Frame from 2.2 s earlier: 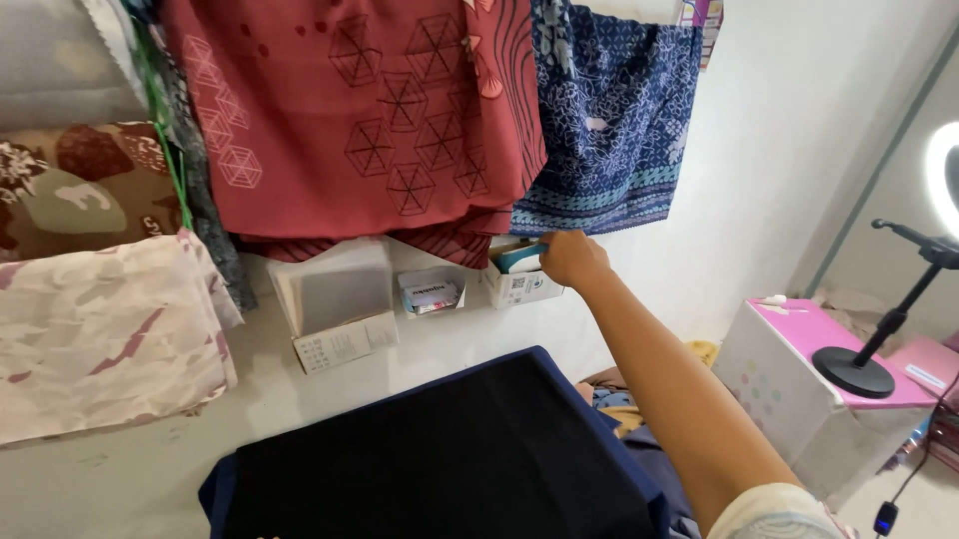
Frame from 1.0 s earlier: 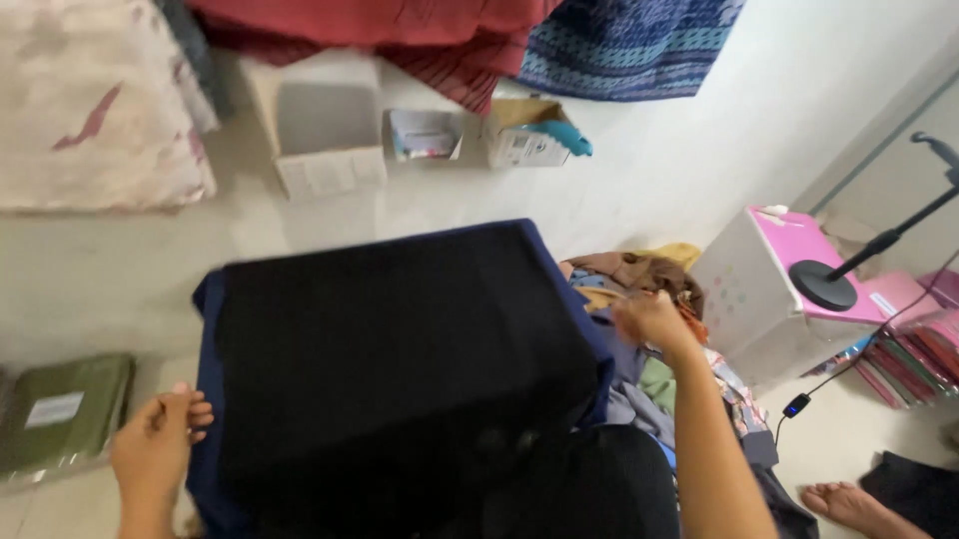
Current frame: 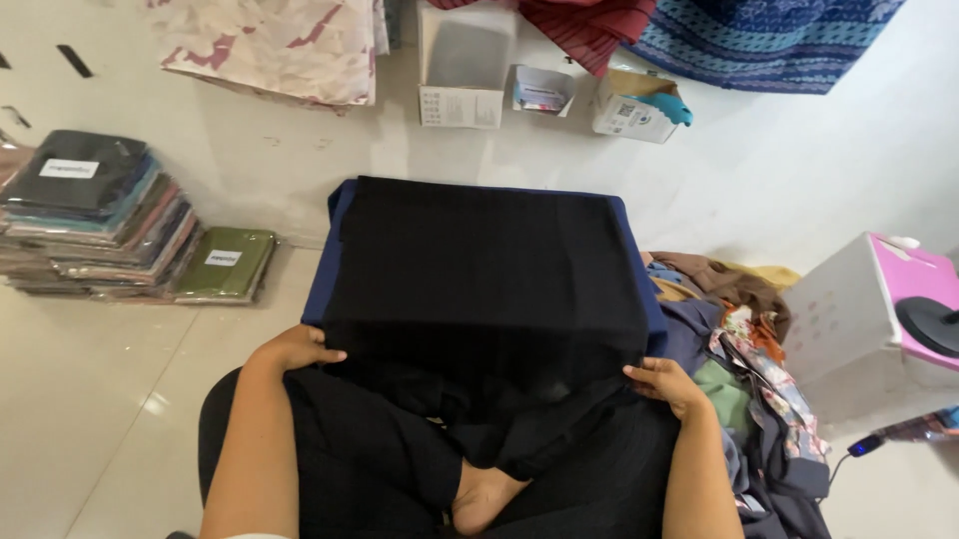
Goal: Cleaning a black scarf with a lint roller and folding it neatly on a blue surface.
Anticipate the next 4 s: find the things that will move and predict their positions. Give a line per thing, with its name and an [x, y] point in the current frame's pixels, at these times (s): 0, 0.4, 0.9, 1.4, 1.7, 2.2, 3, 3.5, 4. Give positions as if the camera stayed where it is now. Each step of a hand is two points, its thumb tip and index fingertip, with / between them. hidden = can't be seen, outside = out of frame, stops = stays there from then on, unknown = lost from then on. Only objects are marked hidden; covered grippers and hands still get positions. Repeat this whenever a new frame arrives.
black scarf: [479, 307] [492, 305] [475, 266] [475, 270] [469, 279] [467, 262] [484, 258] [479, 262] [481, 252]
left hand: [342, 357]/[326, 357] [316, 297]/[329, 291] [340, 130]/[337, 136] [366, 178]/[357, 180] [365, 183]/[352, 184] [321, 274]/[311, 279] [350, 296]/[339, 301] [338, 296]/[320, 305] [316, 257]/[312, 258]
right hand: [626, 371]/[625, 367] [689, 339]/[677, 327] [666, 178]/[661, 177] [612, 203]/[613, 204] [605, 212]/[615, 215] [577, 290]/[573, 284] [637, 314]/[646, 342] [641, 322]/[634, 327] [666, 291]/[663, 298]

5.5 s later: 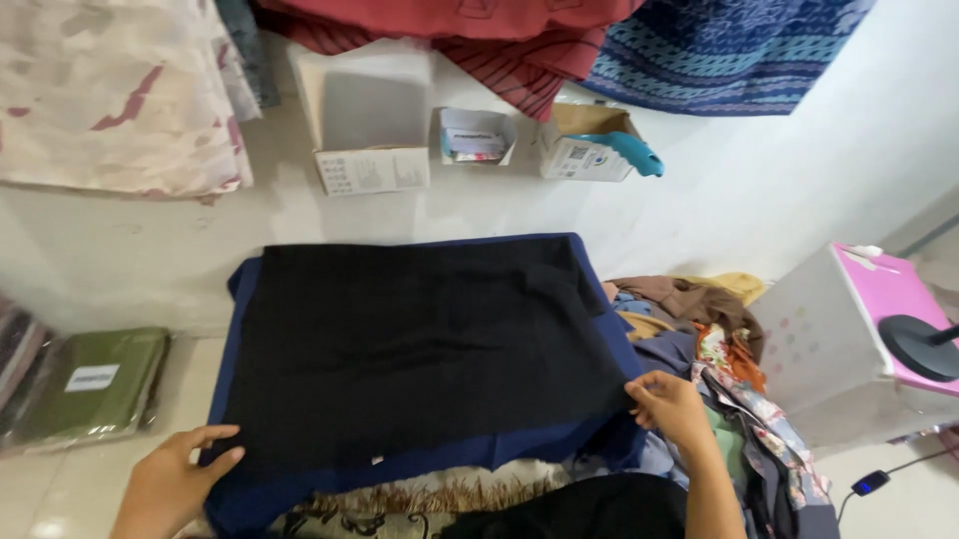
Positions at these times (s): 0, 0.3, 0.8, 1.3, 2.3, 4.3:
black scarf: [424, 352] [423, 344] [421, 329] [420, 306] [437, 350] [428, 349]
blue lint roller: [620, 145] [620, 145] [620, 145] [620, 145] [620, 145] [679, 66]
left hand: [237, 461]/[232, 437] [283, 340]/[274, 316] [314, 284]/[302, 267] [313, 273]/[297, 251] [322, 402]/[316, 378] outside/[615, 526]
right hand: [632, 386]/[632, 395] [589, 283]/[596, 289] [579, 232]/[584, 242] [532, 243]/[533, 248] [655, 386]/[658, 393] [749, 131]/[752, 97]

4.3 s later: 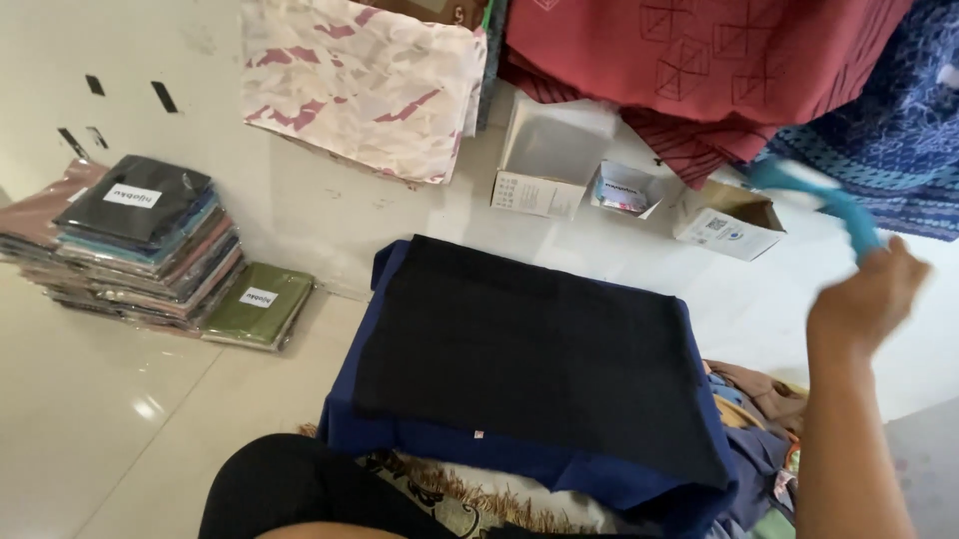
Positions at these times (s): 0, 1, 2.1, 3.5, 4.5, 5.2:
blue lint roller: [824, 195] [413, 311] [481, 283] [588, 461] [657, 420] [673, 331]
left hand: [565, 495]/[672, 533] [312, 310]/[342, 300] [424, 337]/[407, 304] [417, 347]/[400, 315] [409, 351]/[392, 322] [399, 355]/[384, 322]
right hand: [876, 267]/[886, 239] [429, 335]/[431, 312] [486, 302]/[497, 287] [608, 514]/[621, 479] [670, 460]/[688, 432] [682, 348]/[699, 338]

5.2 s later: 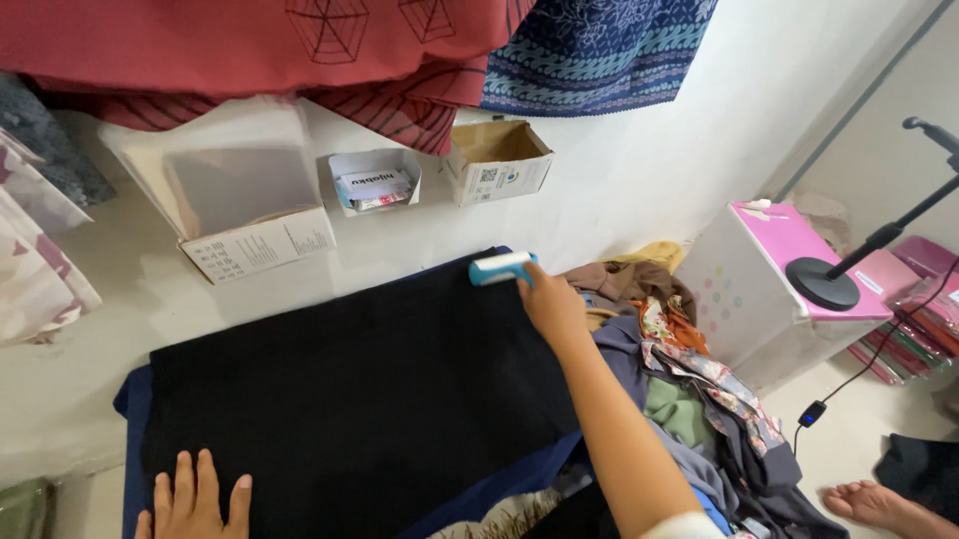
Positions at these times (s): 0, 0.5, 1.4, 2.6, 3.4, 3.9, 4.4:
black scarf: [360, 412] [360, 412] [360, 412] [354, 442] [342, 423] stops
blue lint roller: [506, 269] [545, 318] [538, 146] [512, 179] stops
left hand: [245, 482]/[201, 460] [243, 482]/[200, 460] [236, 459]/[193, 435] outside outside outside outside
right hand: [521, 285]/[530, 265] [570, 342]/[574, 316] [571, 188]/[572, 160] [605, 443]/[586, 422] [575, 378]/[576, 382] [588, 396]/[588, 387] [596, 386]/[589, 372]

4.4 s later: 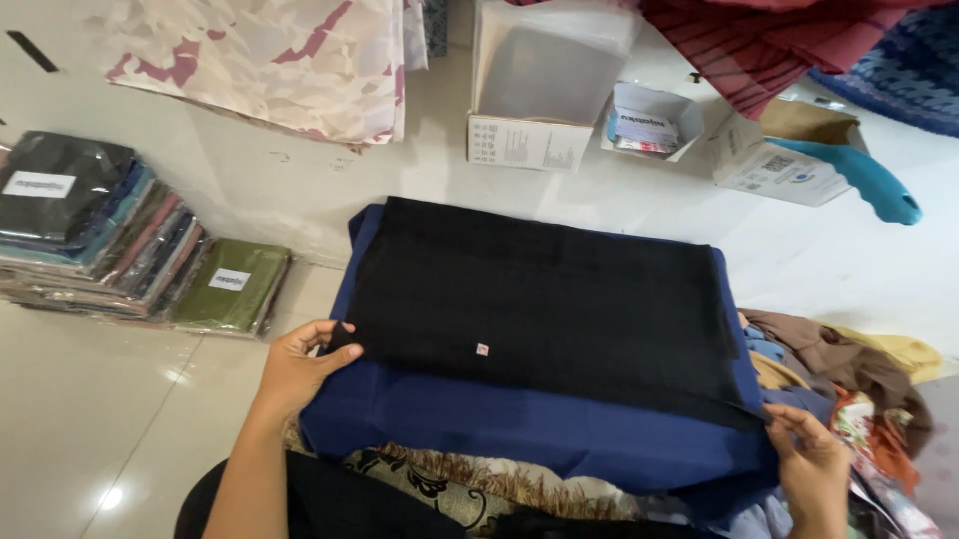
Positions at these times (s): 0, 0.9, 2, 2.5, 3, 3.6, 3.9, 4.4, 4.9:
black scarf: [539, 310] [522, 310] [522, 310] [521, 308] [528, 333] [521, 318] [521, 310] [518, 311] [536, 387]
left hand: [358, 352]/[351, 332] [327, 349]/[320, 343] [345, 345]/[338, 344] [336, 345]/[335, 336] [331, 345]/[327, 338] [376, 244]/[375, 234] [392, 253]/[390, 245] [328, 327]/[334, 307] [267, 382]/[274, 372]
right hand: [770, 428]/[769, 411] [742, 414]/[754, 396] [721, 404]/[741, 386] [740, 400]/[747, 393] [811, 419]/[812, 410] [739, 302]/[743, 291] [693, 296]/[692, 289] [767, 389]/[765, 377] [848, 495]/[843, 484]

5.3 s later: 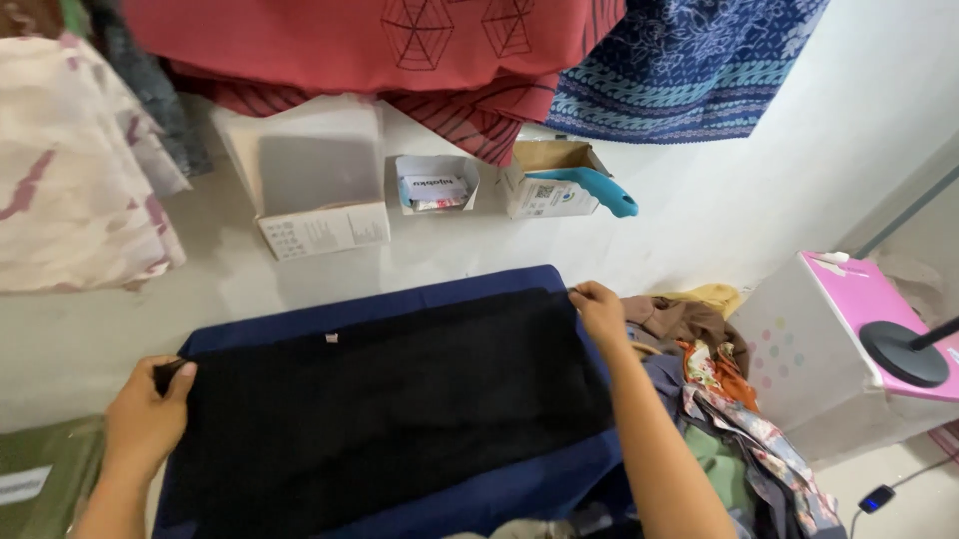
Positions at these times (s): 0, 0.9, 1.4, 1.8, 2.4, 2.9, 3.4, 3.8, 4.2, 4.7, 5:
black scarf: [390, 412] [401, 417] [413, 410] [411, 409] [420, 406] [419, 408] [402, 425] [422, 452] outside outside outside
left hand: [186, 375]/[175, 370] [227, 373]/[210, 371] [239, 393]/[234, 386] [222, 381]/[212, 383] [229, 372]/[218, 381] [225, 373]/[217, 372] [162, 381]/[152, 367] outside unknown
right hand: [575, 297]/[572, 299] [550, 302]/[552, 298] [560, 303]/[563, 306] [563, 303]/[565, 307] [562, 302]/[563, 307] [563, 305]/[564, 304] [598, 298]/[588, 293] [753, 256]/[736, 259] outside unknown

